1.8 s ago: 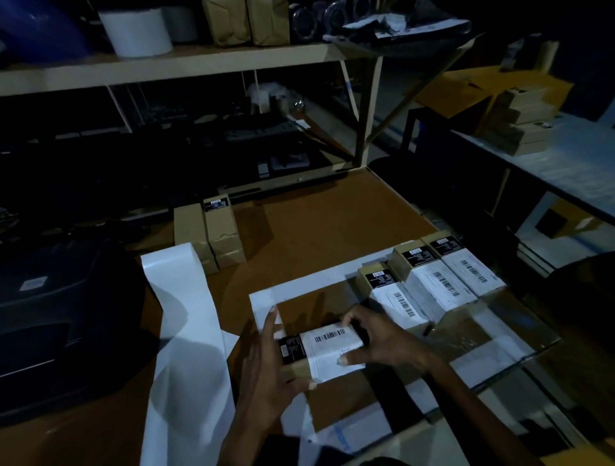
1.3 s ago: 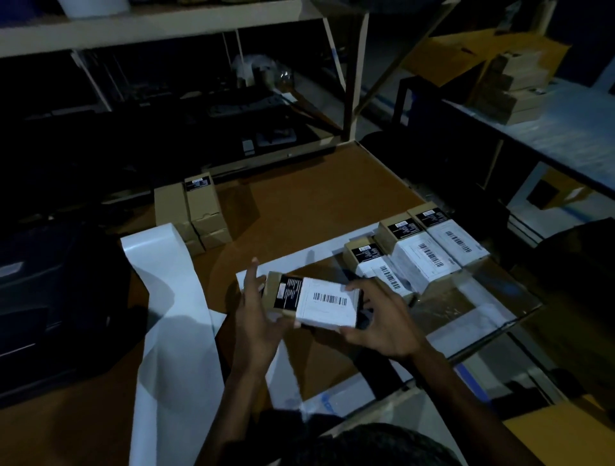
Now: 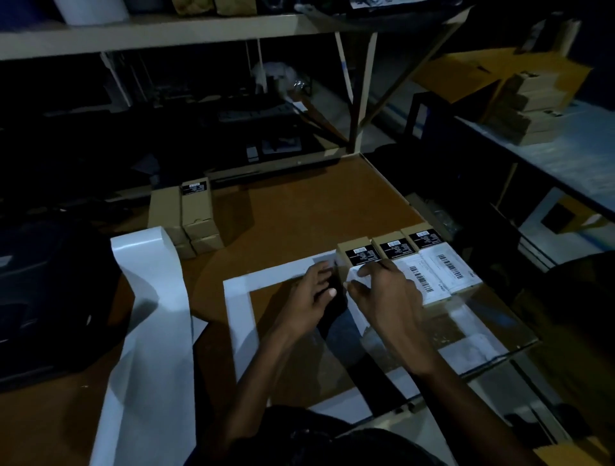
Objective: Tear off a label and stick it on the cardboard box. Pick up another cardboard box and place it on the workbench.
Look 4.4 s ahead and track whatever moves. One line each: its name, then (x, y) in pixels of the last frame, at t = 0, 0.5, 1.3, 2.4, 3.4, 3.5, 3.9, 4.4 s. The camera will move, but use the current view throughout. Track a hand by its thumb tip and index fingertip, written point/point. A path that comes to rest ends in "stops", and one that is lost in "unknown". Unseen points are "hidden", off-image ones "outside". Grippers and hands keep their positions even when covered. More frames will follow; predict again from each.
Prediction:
small cardboard box with white shipping label: (363, 274) (377, 281) stops
small cardboard box with black sticker: (198, 207) (198, 207) (198, 201) (259, 319) (263, 330) (261, 331) (284, 323) (284, 323)
long white strip of labels: (154, 341) (154, 341) (154, 341) (154, 341) (154, 341) (154, 341) (157, 374) (161, 355)
left hand: (334, 290)/(328, 261) (213, 237)/(207, 215) (199, 229)/(178, 212) (245, 327)/(210, 286) unknown
right hand: (349, 281)/(359, 273) (249, 265)/(251, 262) (201, 209)/(208, 207) (285, 307)/(284, 312) (290, 321)/(285, 295) (285, 321)/(285, 299) (184, 355)/(188, 326) (134, 301)/(169, 274)

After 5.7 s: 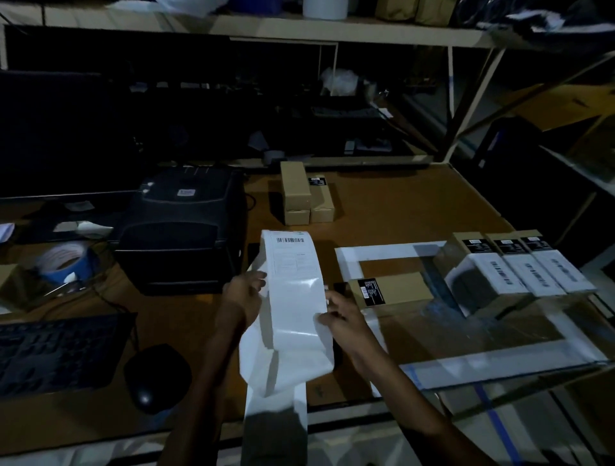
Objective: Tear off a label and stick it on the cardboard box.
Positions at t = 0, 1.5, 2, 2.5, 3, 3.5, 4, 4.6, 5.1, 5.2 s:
long white strip of labels: (288, 317) (283, 301) (285, 277) (274, 269) stops
white barcode shipping label: (291, 254) (284, 293) (289, 291) (281, 289) (280, 286) (280, 287) (279, 289) (280, 289) (283, 288) (285, 288)
left hand: (253, 286)/(265, 287) (278, 312)/(268, 289) (308, 317)/(307, 306) (307, 311)/(300, 301) (303, 311)/(301, 303) (298, 310)/(299, 310) (303, 317)/(296, 320) (303, 316)/(299, 318) (303, 322)/(301, 320) (304, 317)/(301, 318)
right hand: (317, 315)/(310, 295) (300, 310)/(300, 306) (307, 332)/(309, 313) (304, 332)/(304, 304) (302, 331)/(306, 301) (303, 331)/(305, 302) (302, 332)/(303, 303) (301, 332)/(307, 301) (303, 332)/(311, 304) (303, 332)/(311, 304)

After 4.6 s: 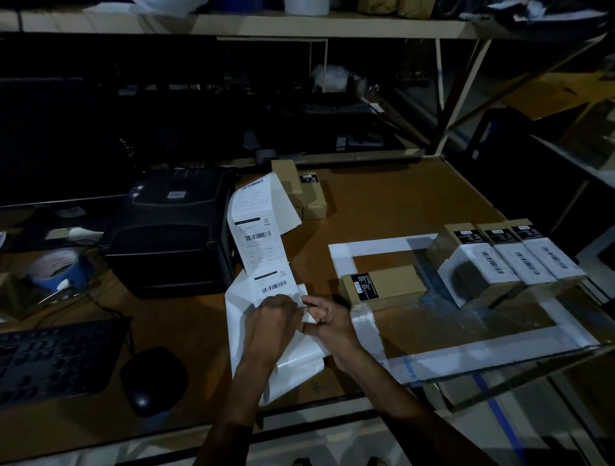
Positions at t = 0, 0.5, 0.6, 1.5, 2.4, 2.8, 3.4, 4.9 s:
long white strip of labels: (263, 265) (267, 265) (268, 265) (269, 263) (268, 261) (281, 295) (283, 294) (293, 311)
white barcode shipping label: (274, 287) (277, 286) (279, 286) (278, 285) (280, 281) (286, 276) (284, 270) (289, 246)
left hand: (298, 313)/(294, 315) (297, 319)/(295, 317) (298, 314)/(296, 315) (294, 318)/(294, 315) (288, 300)/(290, 298) (267, 290)/(270, 291) (270, 274)/(268, 271) (256, 230)/(247, 223)
right hand: (296, 330)/(301, 299) (298, 330)/(305, 301) (298, 329)/(305, 301) (299, 329)/(307, 298) (300, 325)/(310, 294) (309, 323)/(300, 297) (279, 323)/(278, 299) (306, 245)/(298, 265)

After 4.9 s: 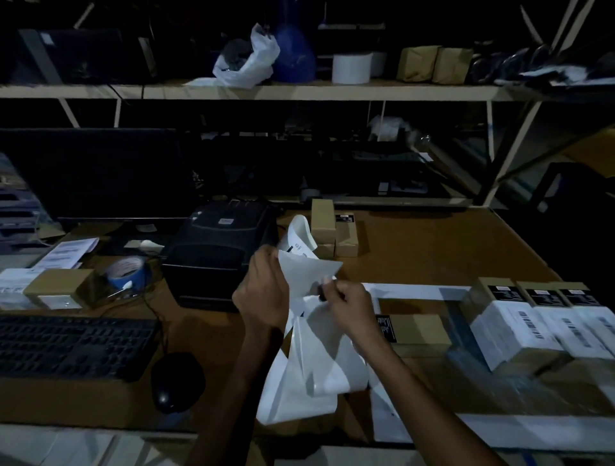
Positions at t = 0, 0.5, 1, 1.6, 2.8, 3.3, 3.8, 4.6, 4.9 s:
long white strip of labels: (309, 341) (301, 315) stops
white barcode shipping label: (306, 274) (357, 249) (391, 282) (408, 305) (401, 326) (420, 331) (422, 334) stops
left hand: (278, 256)/(272, 249) (348, 292)/(351, 287) (377, 255)/(361, 237) (415, 264)/(415, 268) (400, 290)/(396, 291) (416, 302)/(411, 301) (416, 305)/(414, 304) stops
right hand: (324, 276)/(316, 294) (362, 265)/(355, 263) (390, 297)/(390, 286) (406, 337)/(412, 323) (405, 344)/(408, 353) (422, 350)/(423, 350) (423, 352)/(422, 353) stops

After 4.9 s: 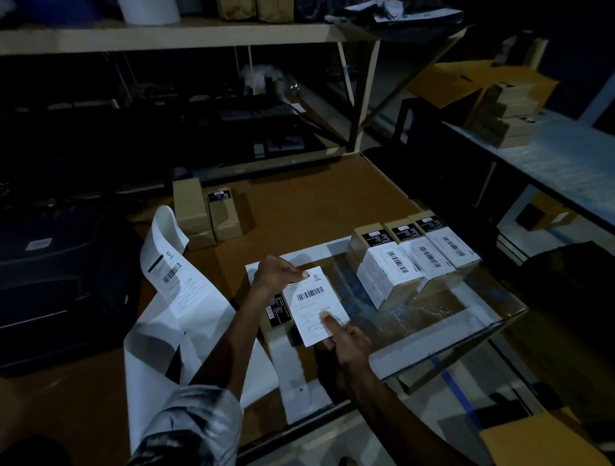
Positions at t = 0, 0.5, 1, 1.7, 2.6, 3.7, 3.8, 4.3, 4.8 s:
small cardboard box with black sticker: (298, 308) (298, 308) (301, 304) (297, 299) (298, 300) (298, 298) (303, 295) (305, 289) (305, 296)
white barcode shipping label: (315, 305) (315, 305) (313, 304) (304, 297) (305, 297) (306, 294) (309, 291) (315, 313) (313, 314)
left hand: (308, 277)/(304, 277) (308, 277)/(303, 279) (296, 291)/(268, 268) (284, 292)/(272, 279) (282, 291)/(271, 278) (283, 293)/(277, 271) (287, 282)/(288, 263) (298, 284)/(299, 279) (299, 282)/(296, 282)
right hand: (318, 322)/(320, 322) (319, 321)/(321, 322) (319, 319)/(320, 327) (293, 313)/(297, 284) (298, 307)/(305, 278) (295, 307)/(299, 280) (304, 304)/(310, 277) (313, 285)/(301, 271) (308, 287)/(306, 268)

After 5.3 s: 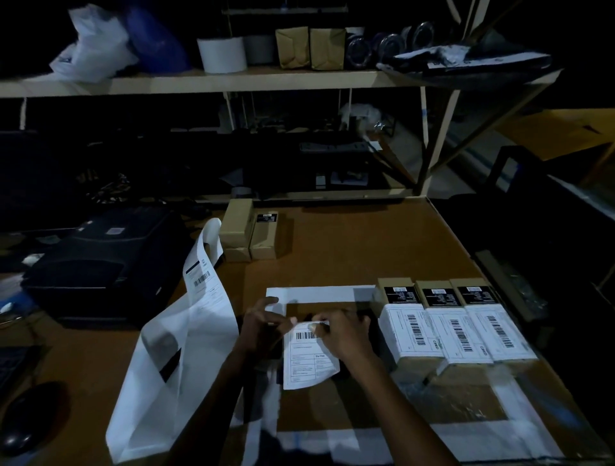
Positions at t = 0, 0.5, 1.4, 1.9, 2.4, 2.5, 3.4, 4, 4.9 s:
small cardboard box with black sticker: (304, 338) (303, 339) (305, 340) (307, 336) (304, 338) (303, 339) (308, 328) (294, 323) (298, 314)
white barcode shipping label: (308, 356) (309, 355) (314, 356) (314, 357) (312, 355) (312, 357) (312, 337) (308, 310) (309, 290)
left hand: (298, 315)/(292, 326) (287, 324)/(287, 323) (287, 318)/(290, 326) (288, 318)/(290, 329) (288, 316)/(290, 321) (288, 323)/(292, 319) (296, 309)/(296, 322) (301, 293)/(272, 314) (293, 336)/(300, 294)
right hand: (314, 320)/(311, 318) (315, 316)/(310, 318) (308, 317)/(322, 326) (305, 316)/(317, 328) (334, 332)/(329, 323) (331, 342)/(328, 326) (336, 316)/(328, 317) (333, 316)/(321, 301) (317, 327)/(322, 282)

